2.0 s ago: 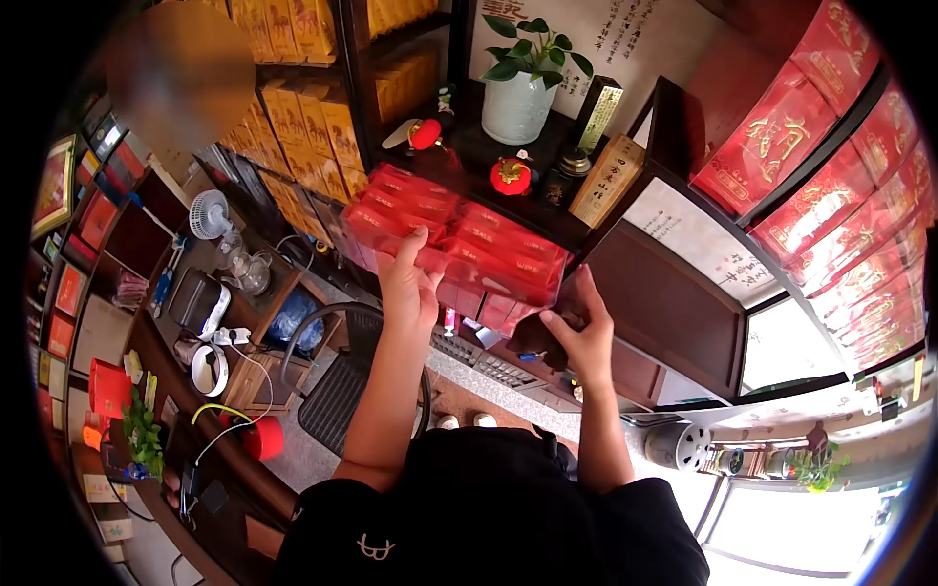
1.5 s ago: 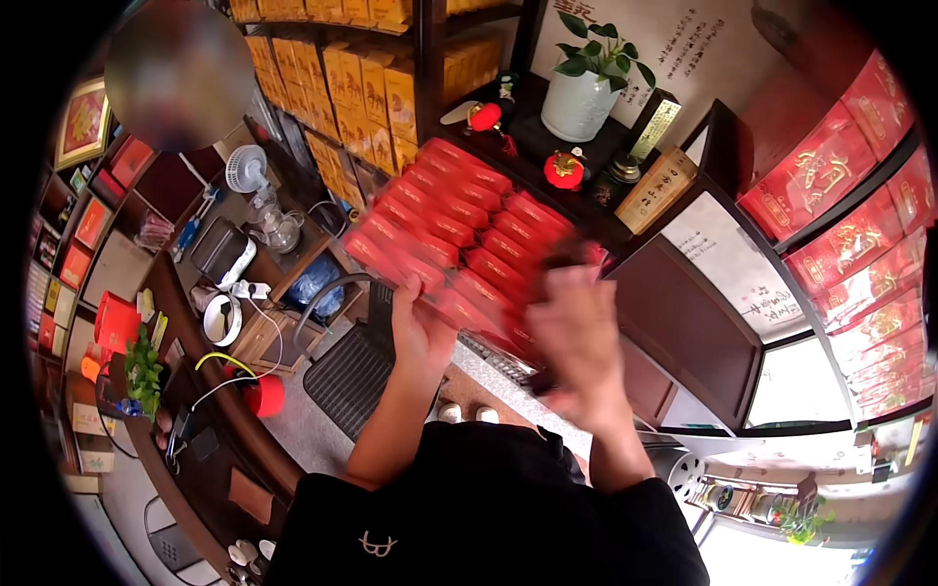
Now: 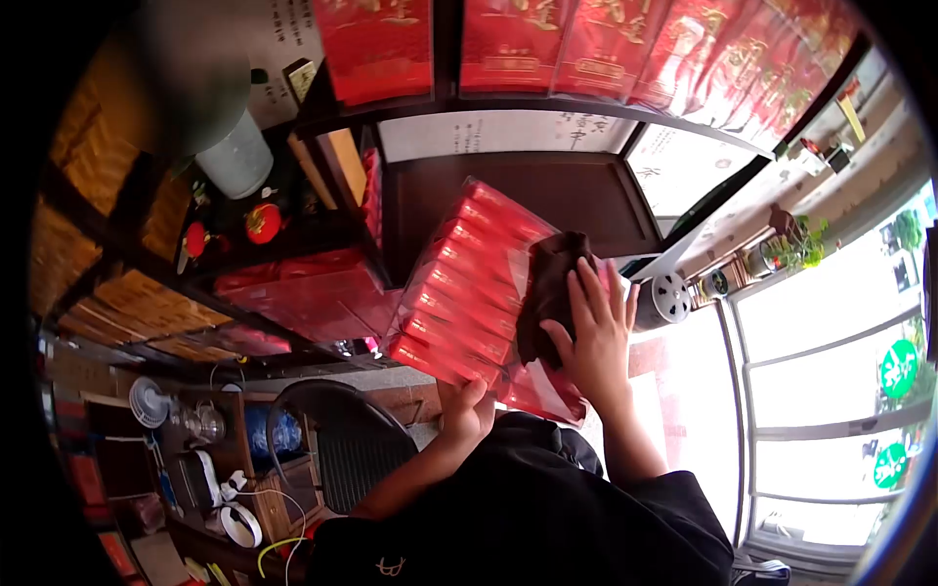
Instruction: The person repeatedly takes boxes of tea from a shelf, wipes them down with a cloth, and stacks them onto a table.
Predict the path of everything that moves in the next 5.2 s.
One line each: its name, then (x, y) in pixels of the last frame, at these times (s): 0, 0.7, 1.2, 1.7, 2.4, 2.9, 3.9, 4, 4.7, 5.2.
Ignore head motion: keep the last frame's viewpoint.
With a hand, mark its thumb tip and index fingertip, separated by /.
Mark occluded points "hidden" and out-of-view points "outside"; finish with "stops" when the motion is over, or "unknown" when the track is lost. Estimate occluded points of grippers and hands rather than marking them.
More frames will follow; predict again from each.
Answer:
clear box of red tea packets: (491, 300) (542, 243) (550, 255) (554, 269) (553, 270) (557, 266) (550, 272) (549, 274) (543, 281) (559, 266)
dark brown cloth: (554, 296) (586, 249) (507, 295) (506, 287) (509, 297) (537, 329) (607, 256) (599, 269) (596, 218) (646, 275)
left hand: (480, 385)/(459, 338) (458, 349)/(501, 303) (497, 335)/(497, 309) (525, 362)/(499, 324) (516, 360)/(496, 323) (464, 342)/(497, 314) (515, 349)/(502, 321) (521, 354)/(500, 323) (511, 355)/(498, 329) (523, 339)/(514, 320)
right hand: (541, 327)/(574, 275) (582, 287)/(583, 232) (517, 289)/(501, 255) (487, 309)/(470, 275) (486, 328)/(478, 289) (519, 363)/(523, 308) (592, 264)/(606, 227) (568, 277)/(580, 237) (591, 205)/(609, 191) (663, 263)/(655, 255)

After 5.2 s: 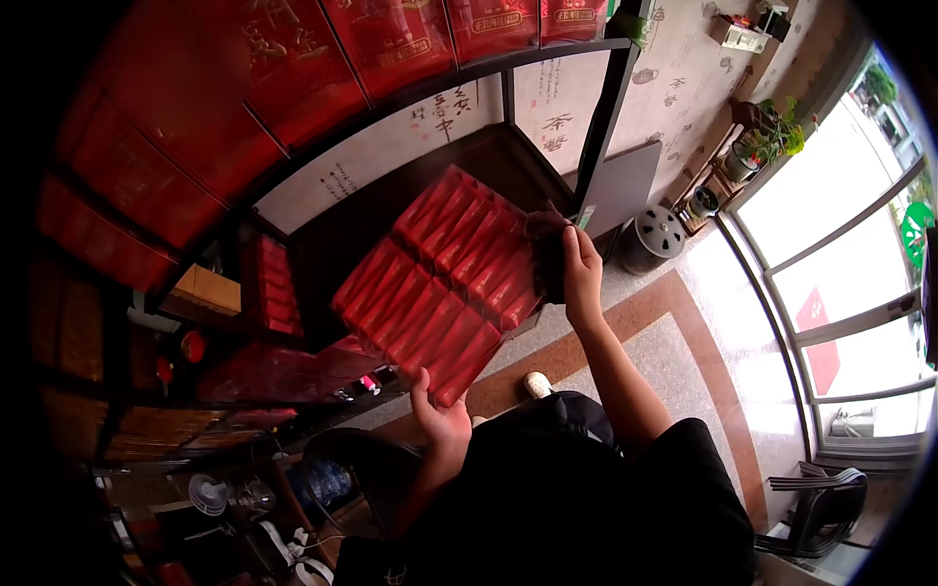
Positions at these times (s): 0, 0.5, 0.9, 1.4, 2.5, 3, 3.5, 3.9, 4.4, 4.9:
clear box of red tea packets: (444, 281) (461, 267) (440, 278) (451, 286) (466, 302) (469, 291) (462, 299) (471, 294) (471, 301) (463, 313)
dark brown cloth: (550, 252) (460, 370) (538, 234) (470, 319) (465, 218) (388, 327) (500, 230) (428, 324) (397, 346) (506, 289)
left hand: (420, 371)/(420, 349) (420, 352)/(457, 334) (423, 362)/(429, 335) (435, 381)/(437, 357) (452, 386)/(438, 359) (452, 387)/(434, 360) (450, 386)/(437, 359) (452, 384)/(441, 356) (378, 382)/(426, 354) (394, 385)/(433, 360)
right hand: (562, 232)/(557, 224) (475, 377)/(477, 350) (531, 262)/(551, 223) (461, 317)/(453, 281) (443, 210)/(449, 187) (369, 335)/(351, 309) (509, 215)/(527, 185) (422, 344)/(410, 304) (382, 372)/(378, 352) (497, 295)/(482, 259)

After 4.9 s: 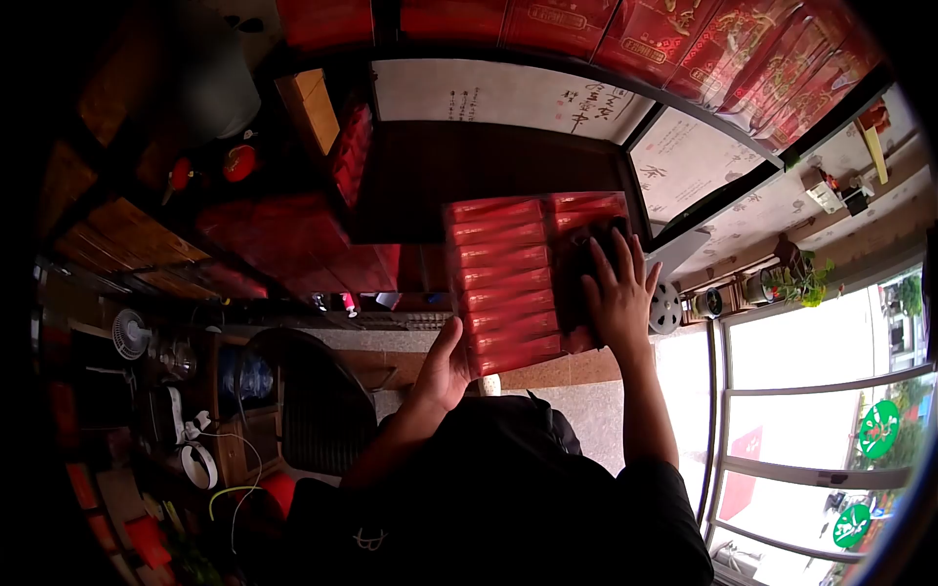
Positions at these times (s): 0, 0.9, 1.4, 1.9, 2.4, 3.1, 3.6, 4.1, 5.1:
clear box of red tea packets: (539, 281) (547, 289) (594, 282) (556, 244) (543, 229) (530, 249) (528, 255) stops
dark brown cloth: (589, 281) (628, 310) (707, 293) (675, 274) (532, 255) (501, 252) (453, 254) (448, 264) (582, 258)
left hand: (439, 314)/(482, 310) (479, 348)/(473, 299) (493, 314)/(501, 290) (470, 277)/(495, 259) (461, 290)/(498, 276) (495, 333)/(484, 296) (491, 335)/(478, 298) (489, 333)/(474, 295) (421, 303)/(472, 293)
right hand: (577, 282)/(584, 245) (654, 279)/(633, 290) (719, 278)/(707, 261) (668, 267)/(671, 251) (527, 271)/(531, 229) (514, 264)/(509, 225) (468, 264)/(455, 228) (453, 291)/(439, 251) (570, 280)/(582, 246)

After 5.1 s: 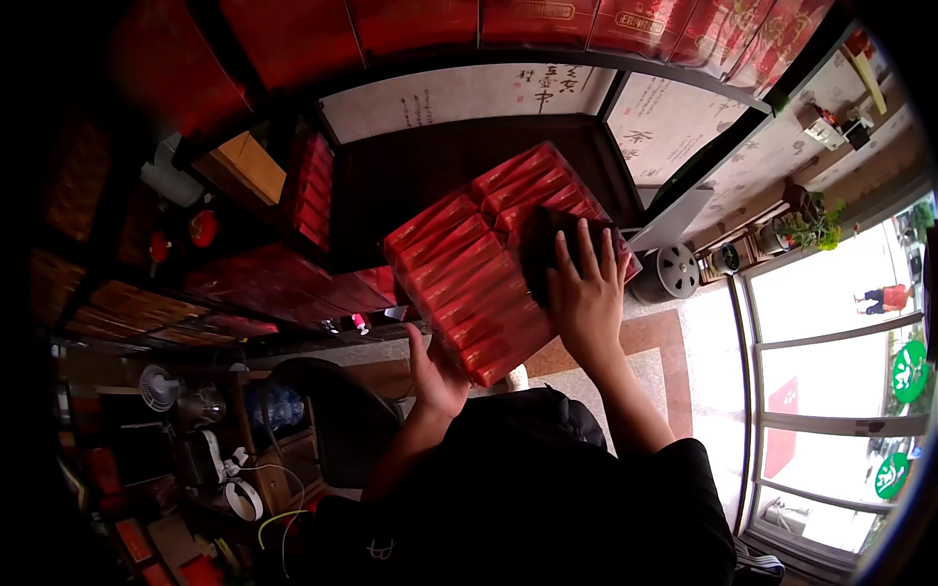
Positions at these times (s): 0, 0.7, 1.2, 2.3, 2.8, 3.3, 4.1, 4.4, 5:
clear box of red tea packets: (503, 261) (485, 262) (480, 255) (502, 238) (475, 260) (471, 268) (438, 249) (454, 233) (439, 249)
dark brown cloth: (560, 252) (532, 205) (580, 248) (476, 337) (518, 293) (514, 213) (523, 154) (368, 309) (556, 223)
left hand: (402, 326)/(457, 305) (447, 339)/(435, 306) (439, 329)/(427, 299) (431, 305)/(464, 298) (440, 347)/(430, 313) (463, 377)/(430, 331) (419, 358)/(393, 314) (394, 350)/(351, 296) (403, 355)/(367, 310)
right hand: (551, 277)/(558, 239) (528, 225)/(539, 176) (581, 233)/(587, 213) (485, 358)/(485, 319) (528, 304)/(523, 278) (507, 226)/(517, 172) (519, 152)/(523, 132) (373, 375)/(346, 317) (568, 177)/(574, 146)

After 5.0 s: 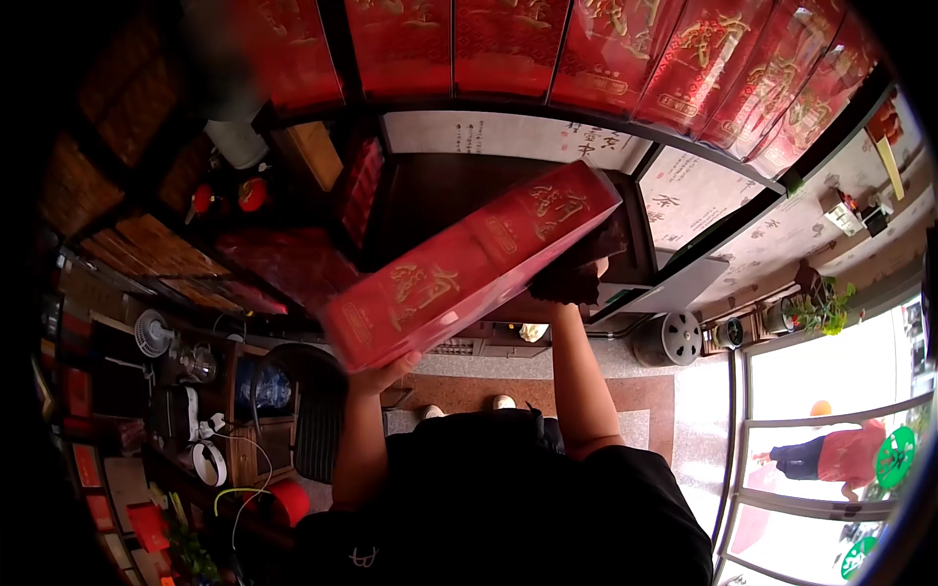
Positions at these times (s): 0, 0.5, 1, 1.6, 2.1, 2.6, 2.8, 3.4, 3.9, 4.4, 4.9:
clear box of red tea packets: (469, 268) (460, 254) (485, 264) (478, 303) (497, 267) (497, 280) (505, 287) (519, 314) (530, 307) (385, 411) (350, 585)
dark brown cloth: (576, 267) (505, 272) (587, 278) (577, 352) (475, 354) (521, 393) (568, 373) (603, 342) (578, 309) (459, 340) (440, 511)
left hand: (414, 357)/(390, 309) (404, 352)/(384, 307) (420, 348)/(423, 310) (401, 364)/(418, 304) (447, 345)/(464, 317) (426, 323)/(466, 296) (427, 333)/(465, 305) (454, 373)/(451, 300) (490, 391)/(460, 314) (406, 481)/(356, 447) outside
right hand: (594, 227)/(605, 201) (473, 299)/(498, 248) (602, 274)/(614, 250) (577, 342)/(576, 331) (479, 396)/(483, 361) (513, 420)/(540, 372) (558, 395)/(581, 348) (622, 316)/(607, 315) (550, 344)/(571, 315) (453, 366)/(450, 335) (410, 512)/(396, 498)

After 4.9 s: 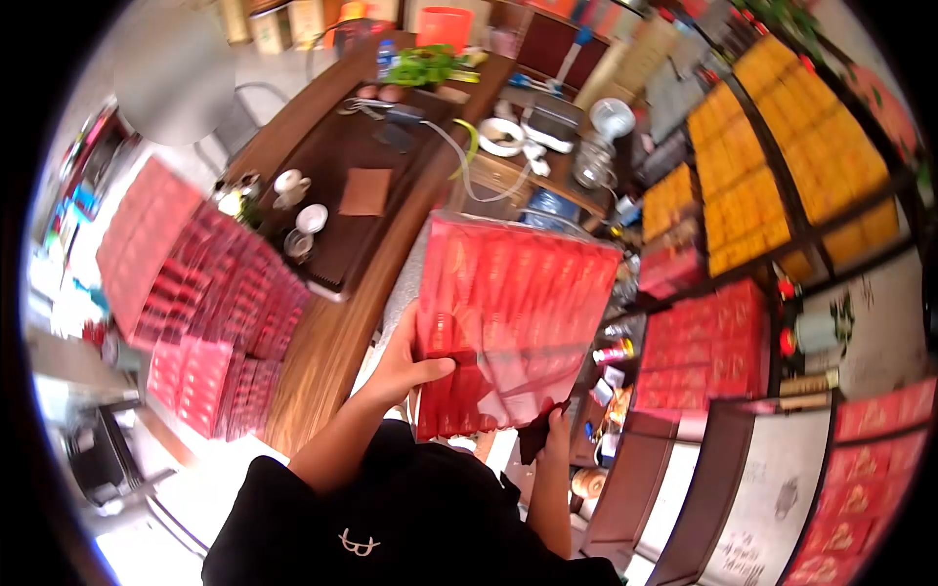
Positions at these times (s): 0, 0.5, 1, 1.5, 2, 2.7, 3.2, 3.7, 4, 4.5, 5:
clear box of red tea packets: (510, 322) (311, 319) (154, 466) (154, 400) (158, 382) hidden hidden hidden hidden hidden hidden
dark brown cloth: (536, 434) (401, 407) (240, 453) (259, 417) (306, 415) (507, 425) (638, 454) (689, 419) (702, 400) (679, 397) (684, 399)
left hand: (452, 365)/(440, 296) (235, 486)/(229, 379) (220, 537)/(202, 530) (175, 455)/(174, 445) (190, 441)/(175, 442) (496, 409)/(507, 393) (636, 439)/(642, 430) (669, 418)/(693, 399) (704, 350)/(713, 347) (679, 355)/(688, 352) (713, 371)/(724, 366)
right hand: (555, 411)/(550, 391) (415, 371)/(380, 354) (209, 439)/(206, 412) (238, 383)/(235, 385) (297, 378)/(290, 387) (516, 425)/(514, 408) (658, 469)/(654, 458) (688, 447)/(694, 441) (721, 447)/(728, 448) (676, 447)/(691, 454) (686, 411)/(690, 407)

